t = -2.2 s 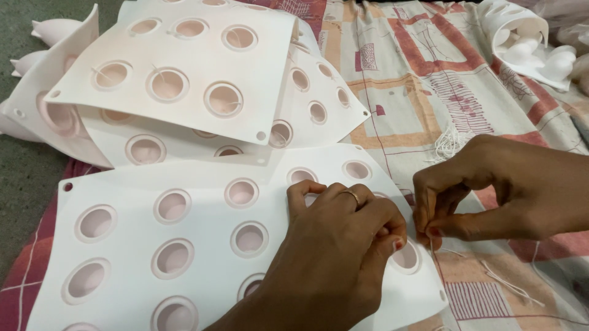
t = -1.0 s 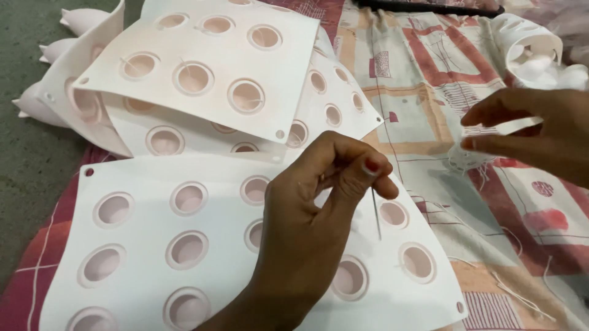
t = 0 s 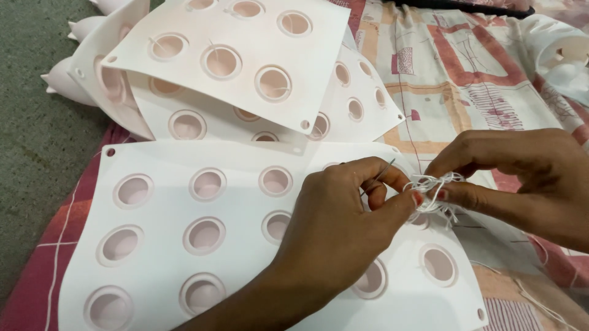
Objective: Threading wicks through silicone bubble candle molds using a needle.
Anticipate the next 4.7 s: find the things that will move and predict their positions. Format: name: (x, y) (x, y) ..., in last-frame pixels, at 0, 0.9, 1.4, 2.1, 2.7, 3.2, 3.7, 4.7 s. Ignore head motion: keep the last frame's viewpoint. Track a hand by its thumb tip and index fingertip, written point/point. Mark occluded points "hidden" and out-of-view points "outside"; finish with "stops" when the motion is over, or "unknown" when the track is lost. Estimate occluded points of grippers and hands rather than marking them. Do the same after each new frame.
metal needle: (380, 175) (381, 179) (374, 175) (378, 179) (374, 181) (369, 178) (359, 169) (352, 162)
bundle of white wicks: (434, 193) (438, 198) (440, 191) (437, 190) (430, 188) (432, 179) (441, 157) hidden
left hand: (420, 201)/(401, 198) (415, 198)/(403, 202) (402, 198)/(396, 201) (415, 210)/(400, 204) (415, 213)/(396, 210) (400, 200)/(394, 205) (394, 194)/(387, 200) (391, 181)/(388, 187)
right hand: (446, 199)/(432, 184) (456, 196)/(440, 184) (454, 191)/(440, 181) (451, 185)/(438, 176) (443, 187)/(431, 176) (447, 175)/(431, 169) (458, 150)/(447, 136) (419, 196)/(408, 178)

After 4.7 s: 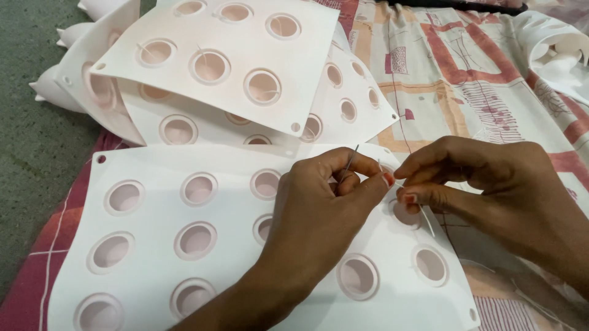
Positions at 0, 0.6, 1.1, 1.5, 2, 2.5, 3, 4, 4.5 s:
metal needle: (349, 163) (355, 165) (362, 170) (346, 187) (361, 188) (375, 189) (389, 190) stops
single white wick: (388, 177) (404, 185) (411, 196) (445, 201) (431, 204) (445, 208) (429, 217) (412, 209) (409, 203)
left hand: (387, 182)/(385, 187) (384, 184)/(381, 190) (384, 200)/(386, 197) (381, 179)/(386, 185) (364, 194)/(371, 189) (384, 205)/(380, 208) (378, 197)/(386, 195) (389, 208)/(388, 195) (387, 205)/(386, 191)
right hand: (416, 196)/(405, 178) (428, 198)/(422, 186) (409, 218)/(398, 178) (429, 181)/(417, 168) (425, 169)/(424, 180) (433, 169)/(435, 185) (417, 198)/(404, 200) (420, 196)/(408, 199) (413, 192)/(404, 196)

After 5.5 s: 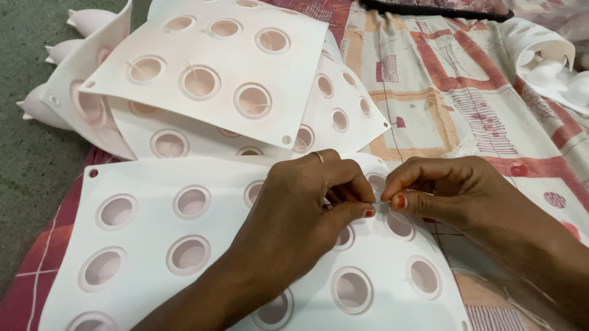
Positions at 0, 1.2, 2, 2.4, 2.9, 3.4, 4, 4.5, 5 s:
single white wick: (389, 207) (385, 210) (381, 213) (396, 220) (389, 214) (389, 210) (388, 210) (386, 209) (387, 203)
left hand: (372, 213)/(366, 205) (368, 213)/(362, 208) (371, 217)/(367, 213) (372, 222)/(367, 219) (369, 222)/(369, 221) (372, 224)/(367, 220) (367, 219)/(365, 217) (367, 220)/(366, 218) (369, 215)/(363, 211)
right hand: (395, 196)/(386, 201) (394, 205)/(382, 204) (395, 221)/(386, 206) (421, 200)/(412, 183) (398, 228)/(389, 206) (401, 213)/(395, 201) (398, 223)/(389, 203) (400, 218)/(387, 197) (404, 205)/(395, 197)

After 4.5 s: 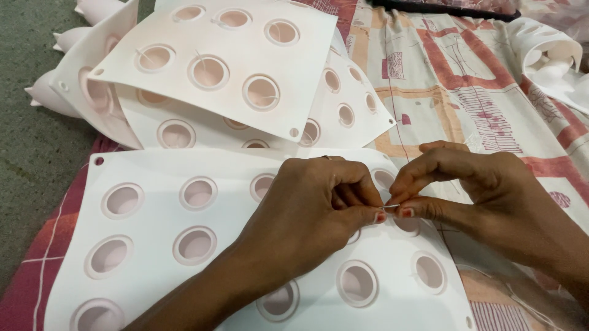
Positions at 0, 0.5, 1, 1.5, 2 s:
single white wick: (396, 207) (396, 201) (415, 209) (427, 213) (408, 213)
right hand: (410, 216)/(397, 195) (414, 203)/(405, 195) (417, 199)/(409, 199) (419, 186)/(412, 196) (412, 201)/(400, 192)

